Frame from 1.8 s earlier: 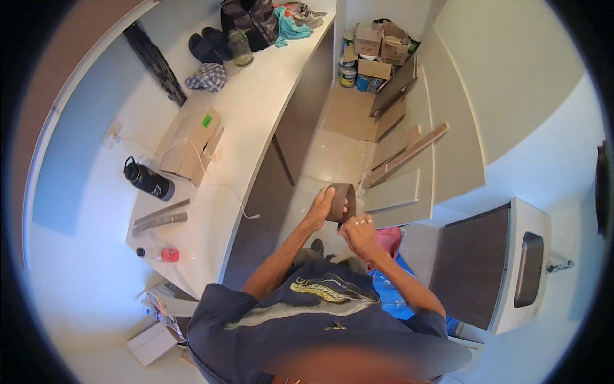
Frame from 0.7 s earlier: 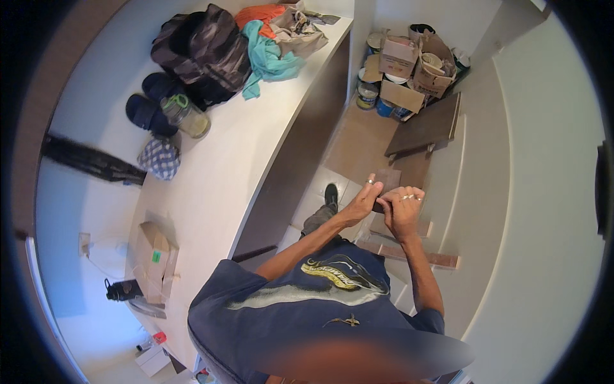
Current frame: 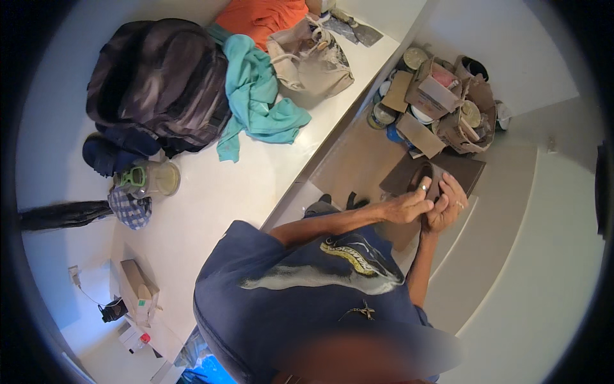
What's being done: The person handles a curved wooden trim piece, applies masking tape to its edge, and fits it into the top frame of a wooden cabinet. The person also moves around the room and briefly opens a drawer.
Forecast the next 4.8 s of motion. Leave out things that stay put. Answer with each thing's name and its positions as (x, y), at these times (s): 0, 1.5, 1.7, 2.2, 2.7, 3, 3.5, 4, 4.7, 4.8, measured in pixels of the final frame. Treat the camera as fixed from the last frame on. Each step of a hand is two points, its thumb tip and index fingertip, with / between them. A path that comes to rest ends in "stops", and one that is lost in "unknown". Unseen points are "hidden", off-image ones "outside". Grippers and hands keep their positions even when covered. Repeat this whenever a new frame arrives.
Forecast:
roll of brown wood-grain edge trim: (429, 182) (415, 59) (411, 64) (420, 63) (408, 110) (408, 120) stops
left hand: (425, 205)/(426, 185) (416, 65)/(402, 63) (411, 64)/(396, 62) (420, 66)/(404, 64) (406, 104)/(403, 108) (407, 115)/(403, 120) stops
right hand: (445, 194)/(441, 182) (424, 68)/(423, 68) (420, 67)/(410, 68) (434, 66)/(420, 66) (427, 112)/(429, 115) (429, 115)/(429, 117) (483, 110)/(483, 111) (462, 106)/(461, 102) (505, 144)/(504, 144) (504, 145)/(503, 145)

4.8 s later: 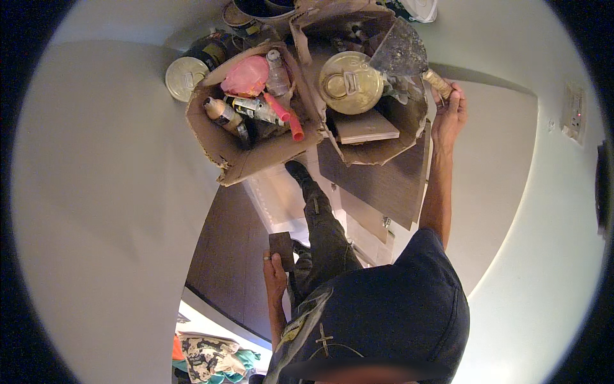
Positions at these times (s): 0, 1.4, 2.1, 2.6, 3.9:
roll of brown wood-grain edge trim: (280, 251) (291, 249) (297, 273) (296, 292) (261, 292)
left hand: (273, 254)/(276, 250) (279, 252)/(279, 242) (279, 269)/(287, 256) (280, 290)/(289, 277) (257, 306)/(261, 292)
right hand: (456, 93)/(451, 84) (288, 262)/(276, 232) (301, 291)/(287, 267) (297, 313)/(288, 291) (273, 295)/(279, 286)

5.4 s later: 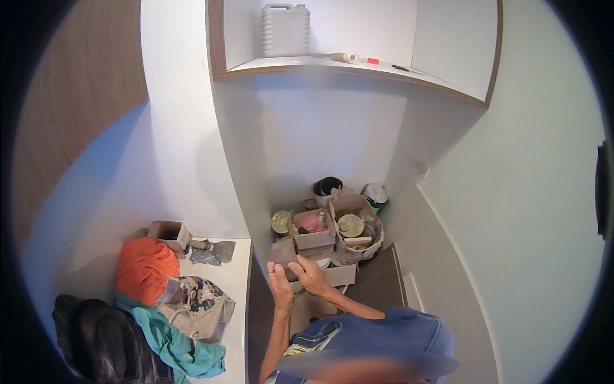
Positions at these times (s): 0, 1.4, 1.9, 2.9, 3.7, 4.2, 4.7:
roll of brown wood-grain edge trim: (284, 256) (262, 344) outside outside outside hidden hidden
beige camouflage tool bag: (198, 306) (198, 306) (198, 306) (189, 302) (182, 356) hidden hidden
left hand: (277, 266)/(282, 266) (271, 350)/(273, 352) outside outside outside unknown
right hand: (290, 264)/(297, 267) (257, 338)/(266, 338) outside (220, 283)/(214, 286) outside unknown

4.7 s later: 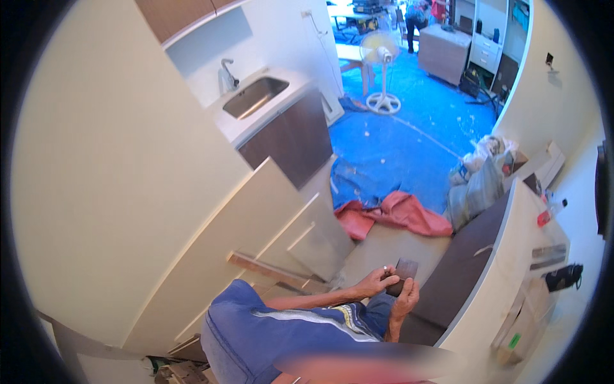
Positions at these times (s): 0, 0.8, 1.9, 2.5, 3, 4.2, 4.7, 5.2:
roll of brown wood-grain edge trim: (403, 276) (440, 214) (454, 110) (464, 69) (470, 63) (459, 37) (456, 32) (448, 27)
left hand: (396, 280)/(393, 280) (438, 223)/(432, 215) (451, 107)/(446, 113) (463, 67)/(460, 72) (469, 62)/(467, 65) (459, 36)/(457, 38) (455, 32)/(454, 33) (446, 28)/(446, 29)
right hand: (412, 277)/(403, 284) (443, 211)/(440, 214) (523, 24)/(530, 14) (543, 39)/(550, 36) (500, 12)/(503, 4) unknown

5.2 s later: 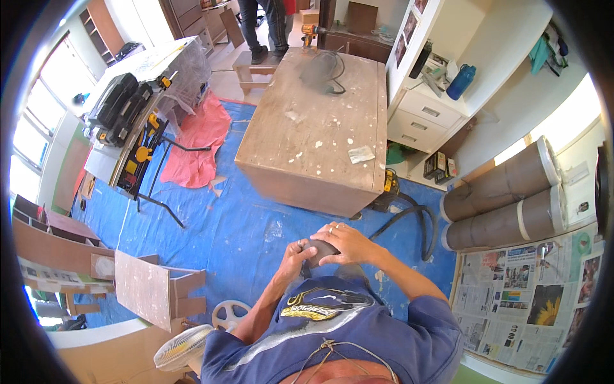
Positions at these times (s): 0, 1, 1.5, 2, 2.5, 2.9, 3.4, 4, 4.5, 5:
roll of brown wood-grain edge trim: (322, 252) (396, 164) (399, 162) (408, 161) (416, 156) (403, 146) (389, 146) (317, 169) (247, 186) (177, 207)
white drawer with metal handle: (430, 111) (426, 113) (425, 114) (431, 137) (437, 154) (436, 151) (433, 113) (430, 103) (430, 103) hidden
left hand: (315, 249)/(315, 250) (390, 164)/(389, 164) (394, 161)/(389, 160) (402, 160)/(400, 158) (411, 153)/(409, 154) (398, 146)/(396, 144) (385, 148)/(383, 150) (315, 174)/(315, 180) (254, 194)/(255, 199) (181, 213)/(186, 216)
right hand: (321, 265)/(315, 237) (428, 114)/(426, 114) (422, 114)/(422, 114) (426, 143)/(427, 145) (428, 165)/(428, 166) (429, 162)/(426, 161) (428, 128)/(429, 129) (330, 162)/(325, 171) (257, 188)/(255, 193) (184, 205)/(185, 207)

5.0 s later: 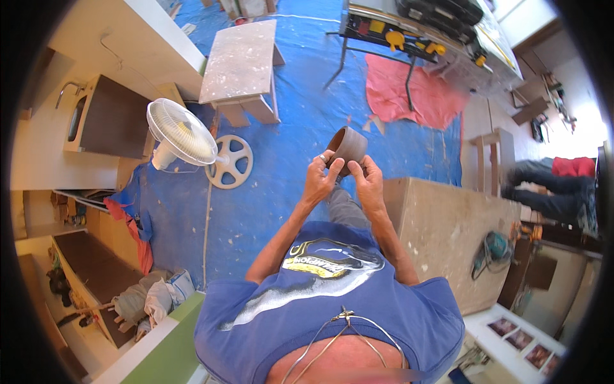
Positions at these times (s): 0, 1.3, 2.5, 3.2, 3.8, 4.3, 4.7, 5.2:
roll of brown wood-grain edge trim: (346, 151) (288, 8) outside outside outside outside (173, 3) (157, 7)
left hand: (339, 159)/(339, 164) (272, 10)/(281, 10) outside outside outside outside (169, 5)/(172, 6) (154, 8)/(158, 9)
right hand: (350, 164)/(348, 161) (281, 10)/(280, 11) outside outside outside outside (174, 1)/(176, 4) (158, 6)/(160, 8)

